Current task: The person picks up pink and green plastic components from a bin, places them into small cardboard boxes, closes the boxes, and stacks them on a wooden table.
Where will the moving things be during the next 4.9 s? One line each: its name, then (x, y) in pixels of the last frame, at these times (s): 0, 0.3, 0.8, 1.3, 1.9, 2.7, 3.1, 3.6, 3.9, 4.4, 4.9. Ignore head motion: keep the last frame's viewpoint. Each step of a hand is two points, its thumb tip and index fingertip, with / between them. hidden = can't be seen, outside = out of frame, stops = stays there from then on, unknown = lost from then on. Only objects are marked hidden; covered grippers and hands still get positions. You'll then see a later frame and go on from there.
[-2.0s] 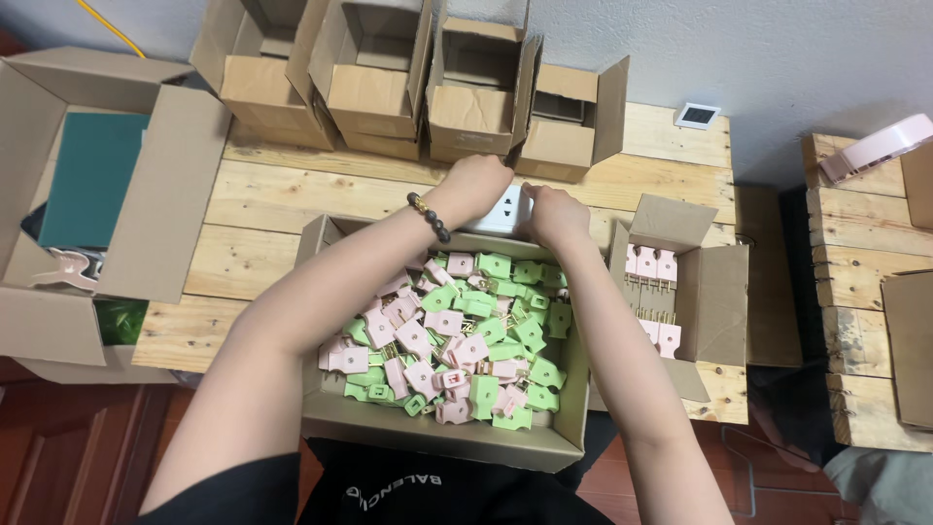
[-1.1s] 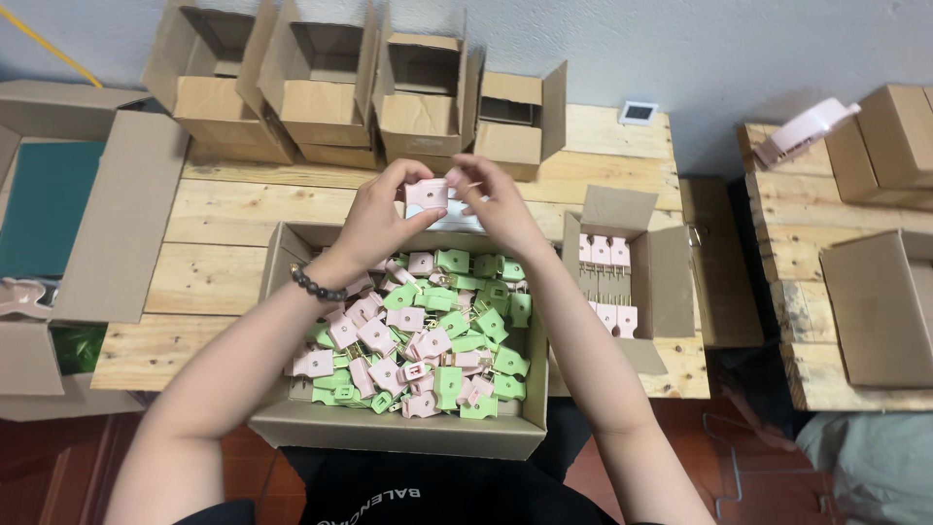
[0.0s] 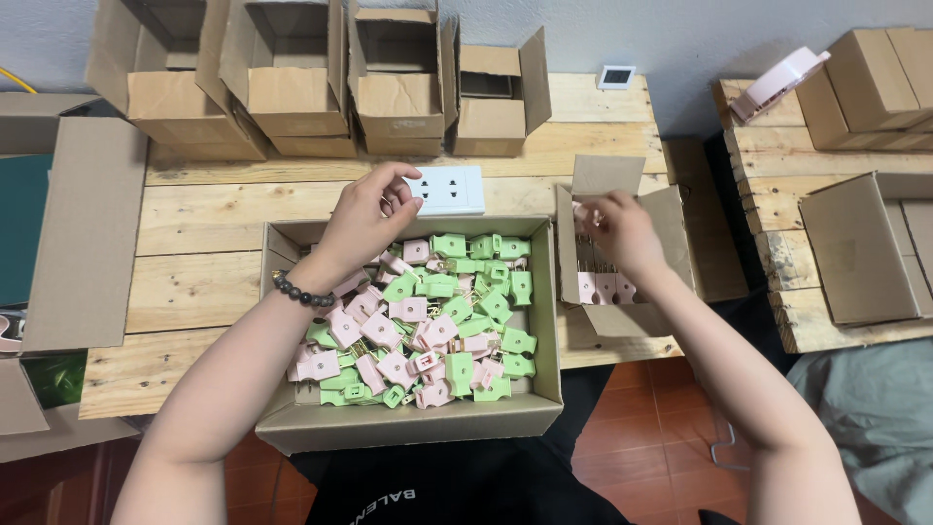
left hand: (418, 205)/(419, 176) (420, 208)/(422, 188) (415, 204)/(418, 183) (415, 204)/(421, 185) (401, 186)/(404, 165) (459, 251)/(458, 203) (455, 255)/(446, 206) (448, 242)/(455, 208) (449, 245)/(455, 203) (455, 249)/(458, 209) (453, 255)/(452, 199)
right hand: (584, 221)/(581, 207) (587, 245)/(576, 218) (531, 217)/(519, 198) (395, 270)/(407, 259) (390, 266)/(401, 254) (498, 247)/(499, 203) (475, 255)/(478, 216) (479, 250)/(486, 221) (488, 239)/(488, 205) (477, 248)/(488, 215) (483, 247)/(491, 207)

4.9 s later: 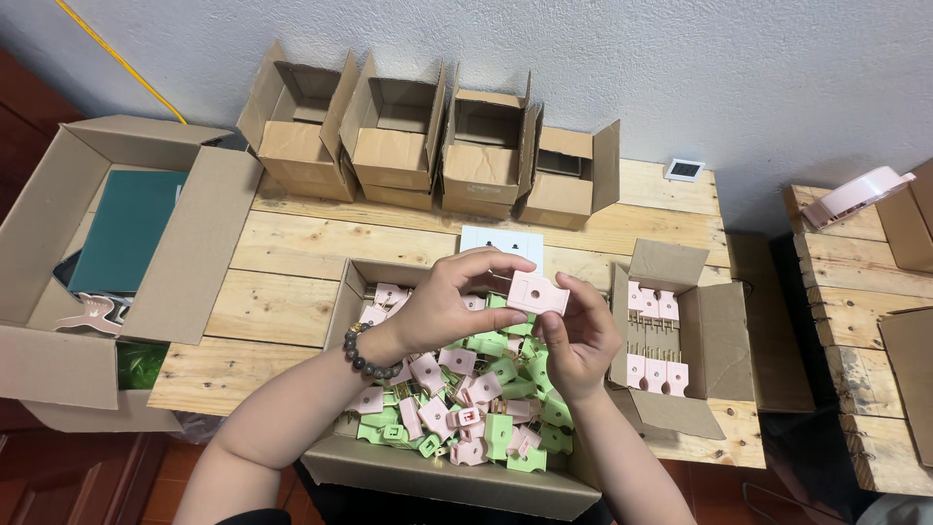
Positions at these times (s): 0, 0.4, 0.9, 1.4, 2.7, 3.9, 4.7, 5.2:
left hand: (523, 317)/(530, 265) (534, 315)/(541, 267) (523, 298)/(541, 265) (519, 309)/(530, 265) (523, 305)/(533, 273) (527, 315)/(539, 285) (527, 322)/(535, 277) (532, 322)/(540, 283)
right hand: (549, 313)/(562, 276) (527, 311)/(534, 250) (539, 312)/(555, 272) (552, 314)/(567, 276) (564, 319)/(578, 276) (558, 324)/(577, 287) (551, 318)/(570, 278) (543, 314)/(544, 264)

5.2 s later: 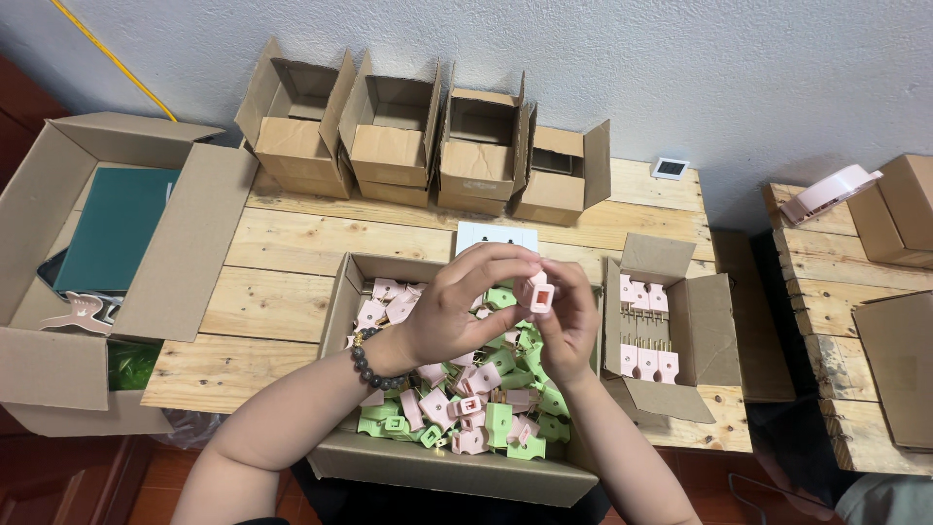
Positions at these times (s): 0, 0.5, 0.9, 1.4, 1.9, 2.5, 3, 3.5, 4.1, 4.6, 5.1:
pink plastic plug: (536, 293) (536, 293) (520, 286) (544, 287) (536, 282) (531, 272) (509, 260) (523, 225) hidden hidden hidden
left hand: (536, 308)/(543, 270) (533, 317)/(531, 270) (531, 312)/(523, 255) (528, 304)/(531, 265) (518, 291)/(527, 255) (520, 292)/(519, 252) (522, 283)/(520, 240) (534, 240)/(529, 215) (528, 240)/(530, 234) (532, 232)/(531, 237) (521, 233)/(518, 238)
right hand: (543, 303)/(543, 256) (564, 307)/(564, 275) (536, 295)/(525, 262) (564, 303)/(571, 276) (547, 302)/(566, 269) (555, 291)/(536, 274) (512, 283)/(513, 272) (533, 239)/(539, 212) (517, 271)/(530, 247) stops

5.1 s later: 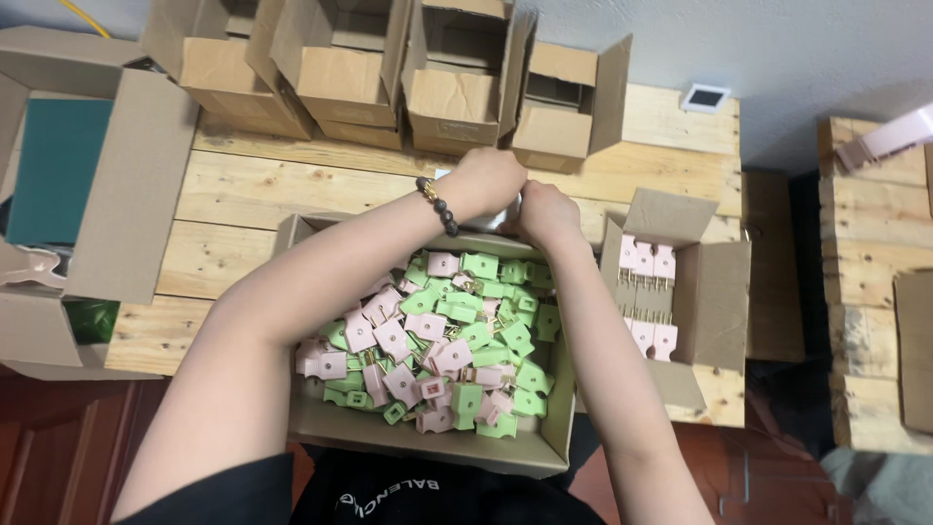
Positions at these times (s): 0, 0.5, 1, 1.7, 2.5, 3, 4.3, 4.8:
pink plastic plug: hidden hidden hidden hidden (467, 182) (477, 222) (652, 265) (628, 298)
left hand: (507, 189)/(504, 195) (501, 198)/(506, 197) (470, 181)/(480, 182) (475, 179)/(476, 186) (480, 196)/(479, 169) (475, 232)/(479, 170) (465, 226)/(476, 209) (458, 214)/(471, 200)
right hand: (501, 231)/(521, 202) (509, 217)/(524, 197) (496, 227)/(511, 177) (499, 232)/(513, 179) (498, 233)/(511, 177) (484, 226)/(484, 191) (653, 268)/(663, 251) (452, 301)/(427, 282)

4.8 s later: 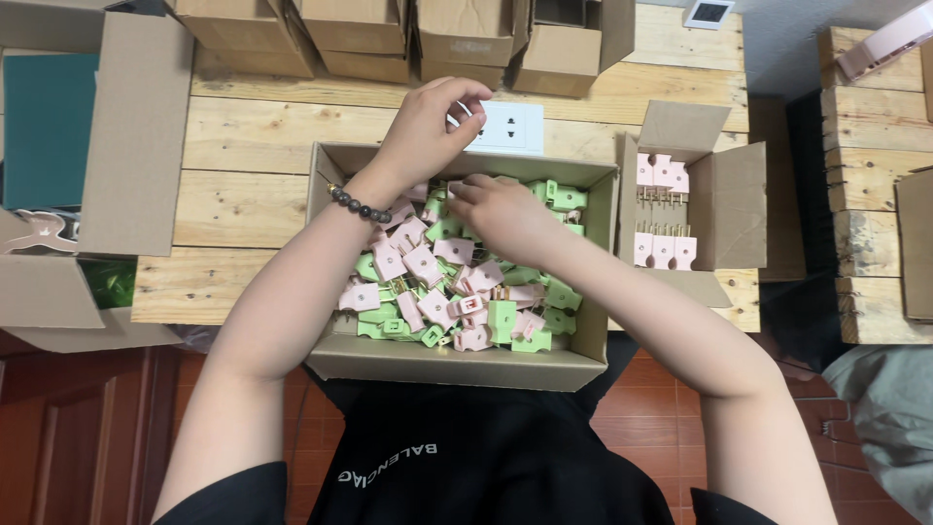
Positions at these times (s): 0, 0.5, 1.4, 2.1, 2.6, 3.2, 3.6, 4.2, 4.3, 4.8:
left hand: (478, 116)/(490, 100) (485, 117)/(499, 102) (516, 187)/(515, 137) (489, 153)/(502, 101) (506, 167)/(501, 119) (507, 168)/(513, 131) (509, 174)/(529, 116) (522, 203)/(533, 141) (521, 190)/(530, 144) (513, 181)/(515, 115)
right hand: (474, 219)/(447, 202) (469, 209)/(463, 214) (531, 191)/(573, 135) (539, 184)/(571, 135) (551, 174)/(558, 125) (555, 178)/(569, 130) (502, 195)/(535, 151) (542, 192)/(571, 148) (537, 192)/(564, 145) (534, 182)/(554, 106)

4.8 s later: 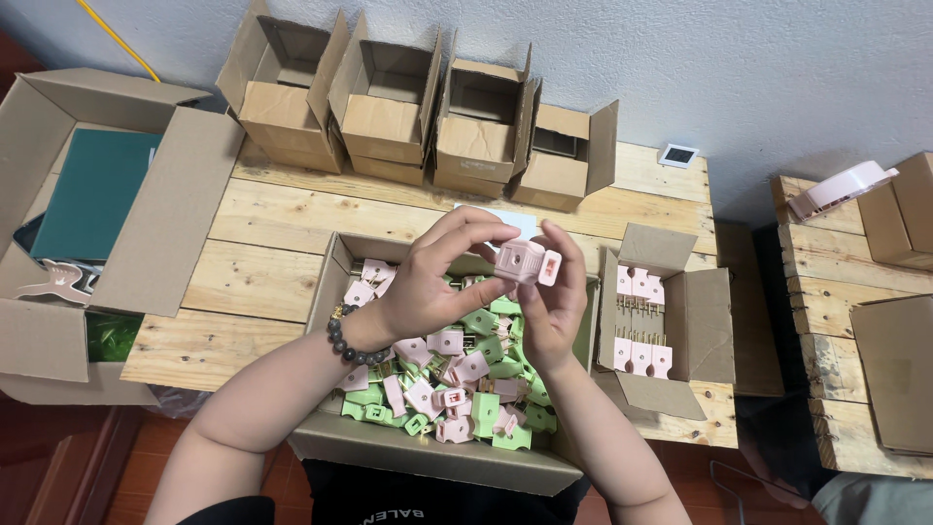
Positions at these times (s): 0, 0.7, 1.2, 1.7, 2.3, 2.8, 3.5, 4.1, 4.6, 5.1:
pink plastic plug: (526, 262) (525, 270) (525, 262) (523, 263) (523, 258) (521, 257) (484, 255) (496, 251) (507, 234) (482, 216)
left hand: (511, 284)/(516, 231) (515, 292)/(515, 240) (505, 273)/(514, 232) (508, 285)/(508, 239) (506, 274)/(510, 226) (507, 276)/(509, 227) (503, 271)/(500, 233) (515, 283)/(505, 225) (495, 250)/(499, 215) (486, 225)/(482, 206)
right hand: (529, 285)/(549, 224) (547, 288)/(554, 243) (529, 278)/(545, 246) (543, 281)/(545, 249) (536, 273)/(544, 235) (537, 276)/(540, 228) (527, 281)/(552, 225) (528, 272)/(517, 240) (548, 254)/(558, 222) (511, 250)/(513, 209)

